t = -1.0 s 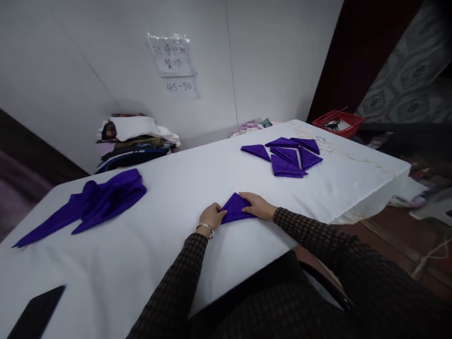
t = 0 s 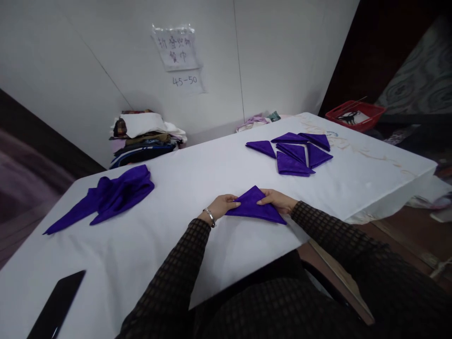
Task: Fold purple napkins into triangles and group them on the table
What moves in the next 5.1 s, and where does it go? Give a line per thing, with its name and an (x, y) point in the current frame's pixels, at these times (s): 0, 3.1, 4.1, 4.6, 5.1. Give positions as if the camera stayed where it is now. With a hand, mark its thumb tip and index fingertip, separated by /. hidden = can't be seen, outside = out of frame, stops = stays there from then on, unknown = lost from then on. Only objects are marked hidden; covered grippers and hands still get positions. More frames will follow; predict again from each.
purple napkin folded into a triangle: (255, 205) hidden (343, 154) stops
left hand: (243, 203)/(241, 201) (265, 197)/(265, 199) unknown

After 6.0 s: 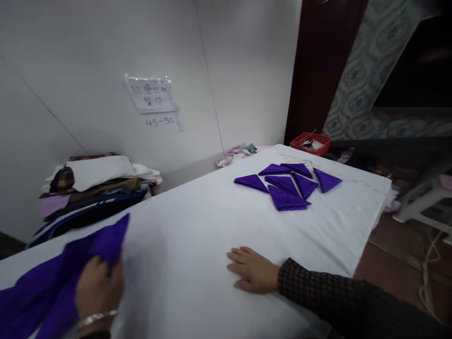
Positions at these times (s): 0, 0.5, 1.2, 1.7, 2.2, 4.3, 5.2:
purple cloth napkin: (85, 264) (199, 277) (213, 300) (221, 298) (237, 304) (136, 175) (212, 296)
left hand: (124, 255)/(126, 253) (233, 310)/(234, 296) (244, 307)/(244, 302) (210, 302)/(211, 298) (207, 265)/(206, 254) unknown
right hand: (237, 290)/(227, 270) (240, 271)/(231, 251) (267, 290)/(257, 277) (288, 300)/(291, 307) (291, 301)/(281, 296) (274, 110)/(265, 98) (306, 273)/(295, 271)

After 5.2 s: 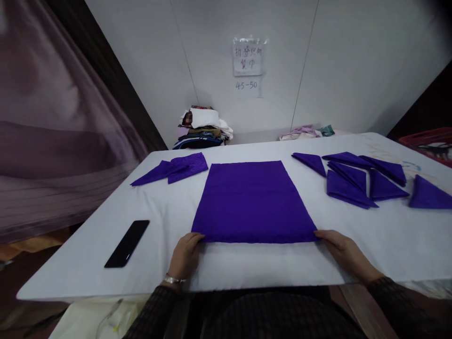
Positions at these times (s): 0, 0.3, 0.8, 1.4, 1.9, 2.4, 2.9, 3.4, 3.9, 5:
purple cloth napkin: (251, 200) (253, 206) (257, 213) (255, 206) (249, 197) (248, 197) (254, 196) (255, 197) (255, 196) (252, 195)
left hand: (194, 244)/(204, 236) (194, 252)/(198, 246) (185, 250)/(185, 248) (207, 198)/(205, 199) (211, 181)/(208, 184) (211, 179)/(207, 182) (206, 185)/(206, 185) (206, 184)/(206, 186) (206, 184)/(203, 182) (242, 211)/(237, 199)
right hand: (323, 239)/(314, 235) (331, 248)/(323, 244) (356, 238)/(348, 234) (309, 196)/(307, 196) (291, 178)/(290, 179) (287, 175)/(288, 176) (289, 176)/(291, 178) (289, 176)/(292, 178) (291, 175)/(292, 173) (285, 218)/(288, 203)

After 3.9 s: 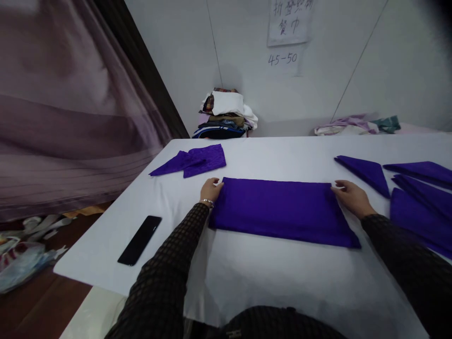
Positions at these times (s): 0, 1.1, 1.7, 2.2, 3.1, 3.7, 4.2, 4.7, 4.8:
left hand: (223, 183)/(220, 180) (262, 224)/(257, 206) (329, 232)/(320, 211) (301, 222)/(286, 202) (231, 213)/(221, 200) (243, 219)/(234, 204) (246, 202)/(238, 190) (243, 193)/(234, 182) (243, 193)/(234, 182)
right hand: (332, 187)/(334, 183) (320, 248)/(324, 226) (331, 250)/(335, 230) (336, 254)/(339, 232) (336, 251)/(339, 232) (274, 240)/(275, 220) (319, 252)/(321, 228) stops

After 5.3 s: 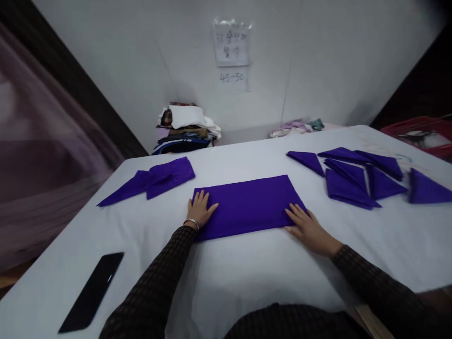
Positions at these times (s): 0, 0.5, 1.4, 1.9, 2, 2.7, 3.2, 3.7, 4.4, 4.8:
right hand: (286, 227)/(284, 210) (219, 208)/(221, 194) (252, 206)/(253, 190) (259, 216)/(263, 200) (273, 210)/(277, 196) (296, 205)/(299, 193) (296, 207)/(299, 194) (298, 208)/(301, 195) (269, 206)/(274, 188) (187, 225)/(187, 211)

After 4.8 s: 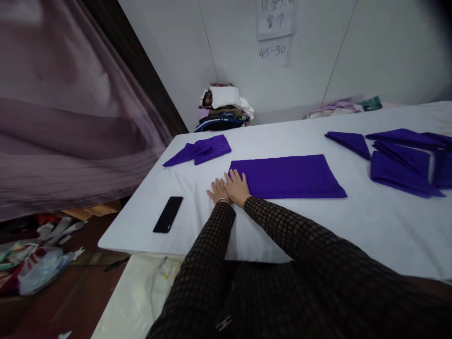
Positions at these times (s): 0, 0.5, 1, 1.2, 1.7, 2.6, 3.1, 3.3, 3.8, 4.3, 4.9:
purple cloth napkin: (282, 177) (282, 177) (282, 177) (282, 177) (282, 177) (282, 177) (279, 180) (279, 179) (281, 184) (285, 187) (300, 204)
left hand: (226, 187)/(221, 179) (228, 182)/(221, 178) (228, 181)/(220, 178) (227, 181)/(220, 178) (304, 175)/(296, 165) (219, 182)/(212, 178) (231, 189)/(223, 182) (230, 190)/(225, 184) (241, 209)/(223, 198) (242, 210)/(232, 201) (240, 214)/(237, 212)
right hand: (225, 184)/(225, 174) (257, 183)/(257, 172) (325, 178)/(327, 169) (329, 178)/(332, 169) (329, 178)/(332, 170) (328, 179)/(331, 171) (318, 196)/(315, 183) (318, 197)/(307, 188) (316, 195)/(304, 189) (282, 208)/(270, 206) (320, 226)/(305, 220)

